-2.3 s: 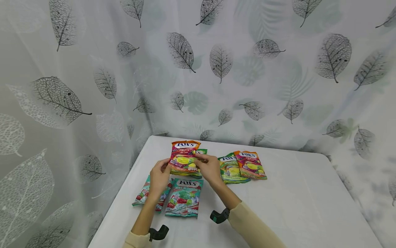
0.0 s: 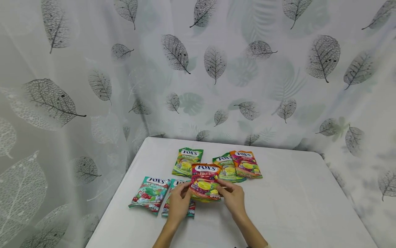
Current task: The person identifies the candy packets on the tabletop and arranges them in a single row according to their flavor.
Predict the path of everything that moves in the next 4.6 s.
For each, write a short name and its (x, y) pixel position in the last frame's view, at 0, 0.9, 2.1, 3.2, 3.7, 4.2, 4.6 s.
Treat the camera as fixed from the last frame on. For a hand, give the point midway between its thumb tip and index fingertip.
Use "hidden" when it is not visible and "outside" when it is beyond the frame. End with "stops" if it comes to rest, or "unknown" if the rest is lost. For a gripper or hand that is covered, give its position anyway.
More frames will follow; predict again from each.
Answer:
red-orange Fox's Fruits candy packet: (205, 182) (211, 191) (213, 198) (214, 201) stops
left hand: (193, 185) (200, 195) (200, 202) (202, 200) (213, 190) (224, 180) (231, 176)
right hand: (219, 183) (225, 193) (225, 200) (227, 201) (237, 192) (250, 178) (260, 172)

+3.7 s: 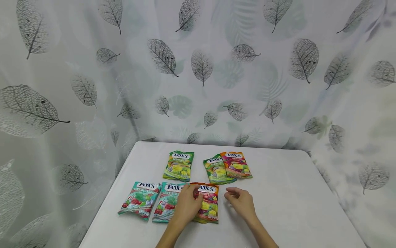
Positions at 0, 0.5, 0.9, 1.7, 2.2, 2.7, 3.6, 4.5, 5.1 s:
red-orange Fox's Fruits candy packet: (236, 165) (236, 165) (236, 165) (235, 165) (235, 166) (237, 167) (238, 166) (237, 172) (236, 180)
left hand: (203, 191) (214, 181) (221, 177) (227, 167) (228, 167) (230, 167) (230, 167) (227, 173) (226, 183)
right hand: (227, 192) (240, 178) (249, 172) (249, 165) (249, 166) (250, 166) (252, 166) (251, 172) (250, 180)

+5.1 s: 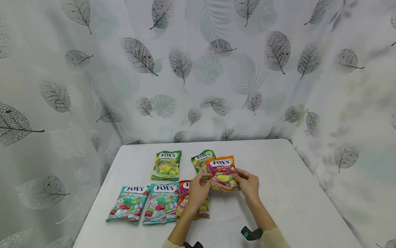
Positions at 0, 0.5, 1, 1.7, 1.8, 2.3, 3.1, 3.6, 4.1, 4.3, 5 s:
red-orange Fox's Fruits candy packet: (223, 174) (221, 183) (221, 189) (222, 196) stops
left hand: (213, 177) (212, 187) (212, 194) (213, 198) (212, 199) (210, 189) (206, 172) (202, 169) (202, 168) (202, 168) (202, 163)
right hand: (236, 172) (235, 182) (234, 189) (236, 195) (236, 195) (237, 183) (227, 168) (222, 163) (220, 164) (220, 164) (220, 161)

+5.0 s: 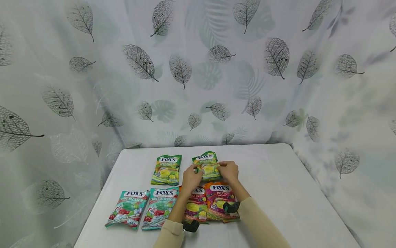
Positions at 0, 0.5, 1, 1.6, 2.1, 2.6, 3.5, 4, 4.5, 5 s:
green Fox's candy packet: (207, 167) (209, 162) (213, 161) (220, 163) (228, 168) (237, 177) (248, 192) (250, 197) (250, 199) (249, 201)
left hand: (202, 168) (202, 164) (205, 162) (210, 165) (217, 169) (225, 177) (237, 194) (240, 199) (241, 200) (229, 190)
right hand: (220, 165) (222, 161) (226, 160) (234, 162) (242, 167) (251, 177) (263, 193) (265, 199) (266, 197) (248, 182)

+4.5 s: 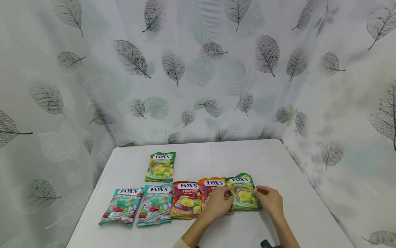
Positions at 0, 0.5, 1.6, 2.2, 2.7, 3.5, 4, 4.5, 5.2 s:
green Fox's candy packet: (161, 167) (161, 167) (161, 167) (161, 167) (160, 168) (161, 166) (163, 162) (167, 160) (177, 160)
left hand: (234, 194) (222, 185) (174, 168) (155, 168) (151, 171) (151, 168) (152, 165) (157, 163) (167, 163)
right hand: (257, 190) (240, 177) (188, 165) (178, 165) (173, 169) (172, 165) (174, 163) (179, 160) (189, 160)

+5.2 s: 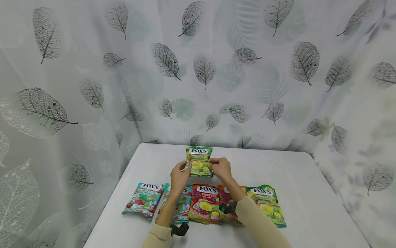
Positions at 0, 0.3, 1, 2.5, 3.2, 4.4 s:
green Fox's candy packet: (199, 162) (204, 163) (218, 166) (267, 185) (284, 199) (297, 208)
left hand: (189, 164) (194, 165) (208, 169) (256, 189) (277, 206) (295, 220)
right hand: (211, 163) (216, 164) (231, 166) (282, 187) (302, 202) (316, 210)

